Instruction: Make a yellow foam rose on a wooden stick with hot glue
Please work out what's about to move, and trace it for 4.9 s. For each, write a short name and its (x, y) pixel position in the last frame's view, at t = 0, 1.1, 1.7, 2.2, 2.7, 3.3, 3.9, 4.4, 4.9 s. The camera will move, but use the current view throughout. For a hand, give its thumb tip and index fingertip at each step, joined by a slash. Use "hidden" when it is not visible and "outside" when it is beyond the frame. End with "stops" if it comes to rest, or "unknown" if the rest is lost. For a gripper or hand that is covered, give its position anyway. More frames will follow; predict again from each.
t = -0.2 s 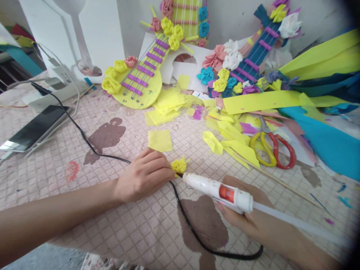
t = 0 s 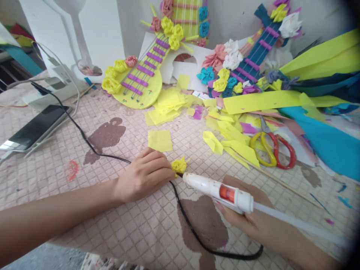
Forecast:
white hot glue gun: (220, 192) (225, 192) (237, 185) (240, 170) (216, 143) (213, 140) stops
yellow foam rose: (179, 166) (178, 166) (177, 165) (175, 163) (167, 156) (165, 157) (169, 162) (177, 174) (177, 179)
thin wooden stick: (282, 184) (282, 184) (282, 184) (282, 184) (282, 184) hidden hidden (219, 171) (200, 171)
left hand: (170, 178)/(174, 176) (174, 173)/(179, 167) (174, 172)/(179, 160) (172, 170)/(178, 153) (166, 162)/(170, 140) (164, 163)/(167, 137) (167, 168)/(175, 144) (172, 178)/(187, 154) (174, 181)/(192, 162)
right hand: (218, 199)/(228, 210) (222, 198)/(233, 208) (232, 194)/(238, 200) (232, 181)/(228, 173) (211, 154)/(213, 151) (253, 153)/(254, 156) (263, 170)/(266, 173) (209, 180)/(208, 176) (192, 173)/(190, 174)

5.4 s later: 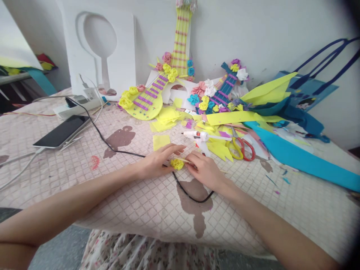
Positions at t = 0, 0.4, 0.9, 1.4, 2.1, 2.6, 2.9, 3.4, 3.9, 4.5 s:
thin wooden stick: (192, 164) (192, 164) (192, 165) (194, 162) (208, 162) (196, 163) (194, 162) (193, 164) stops
left hand: (174, 167)/(186, 149) (175, 167)/(185, 151) (174, 167)/(185, 151) (175, 168)/(184, 151) (176, 171)/(187, 145) (174, 167)/(186, 148) (174, 163)/(187, 149) (174, 164)/(185, 152) (172, 165)/(181, 155) (175, 173)/(179, 152)
right hand: (187, 163)/(185, 165) (187, 164)/(186, 167) (187, 165)/(186, 167) (189, 164)/(187, 161) (201, 164)/(198, 157) (193, 163)/(190, 164) (191, 163)/(188, 164) (190, 165)/(188, 167) stops

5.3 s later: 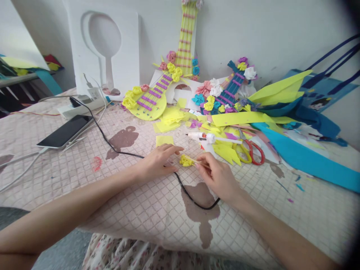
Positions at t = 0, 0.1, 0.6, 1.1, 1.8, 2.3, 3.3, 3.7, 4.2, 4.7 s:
left hand: (177, 168)/(184, 151) (178, 169)/(184, 151) (180, 172)/(184, 150) (180, 169)/(185, 149) (184, 170)/(185, 158) (188, 171)/(184, 160) (187, 169)/(186, 160) (185, 165)/(185, 160) (184, 165)/(185, 161) (183, 164)/(182, 165)
right hand: (198, 166)/(197, 163) (198, 165)/(196, 160) (199, 166)/(197, 166) (201, 162)/(201, 165) (198, 166)/(196, 168) (197, 167)/(195, 169) stops

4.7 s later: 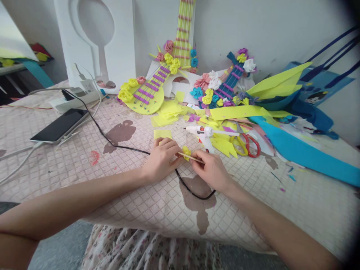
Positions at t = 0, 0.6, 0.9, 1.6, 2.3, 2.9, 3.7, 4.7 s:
thin wooden stick: (200, 160) (200, 161) (200, 159) (198, 160) (199, 162) (198, 161) (199, 162) (212, 166)

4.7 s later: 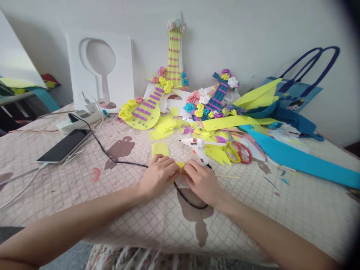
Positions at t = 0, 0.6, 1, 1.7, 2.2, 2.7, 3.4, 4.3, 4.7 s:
right hand: (185, 173)/(184, 175) (186, 173)/(184, 177) (186, 174)/(184, 175) (185, 174)/(184, 177) (184, 175)/(185, 178) (185, 175)/(185, 179) (185, 175)/(185, 179) (184, 177)/(185, 179) (195, 178)/(196, 181)

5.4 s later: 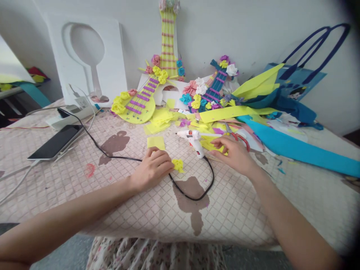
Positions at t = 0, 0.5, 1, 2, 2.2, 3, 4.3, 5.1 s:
white hot glue gun: (191, 137) (194, 137) (207, 153) (203, 157) (203, 157) (205, 147) (196, 140) (196, 140)
thin wooden stick: (228, 171) (246, 169) stops
left hand: (174, 168)/(173, 169) (172, 167)/(172, 169) (172, 168)/(173, 168) (173, 169)/(174, 168) (173, 168)/(174, 169) (175, 168)/(174, 167) (170, 163)/(171, 147) (173, 169)/(175, 148)
right hand: (210, 152)/(212, 146) (193, 148)/(196, 148) (210, 167)/(213, 167) (205, 167)/(204, 167) (206, 168)/(205, 167) (206, 159)/(214, 166) (194, 149)/(195, 148) (202, 151)/(210, 160)

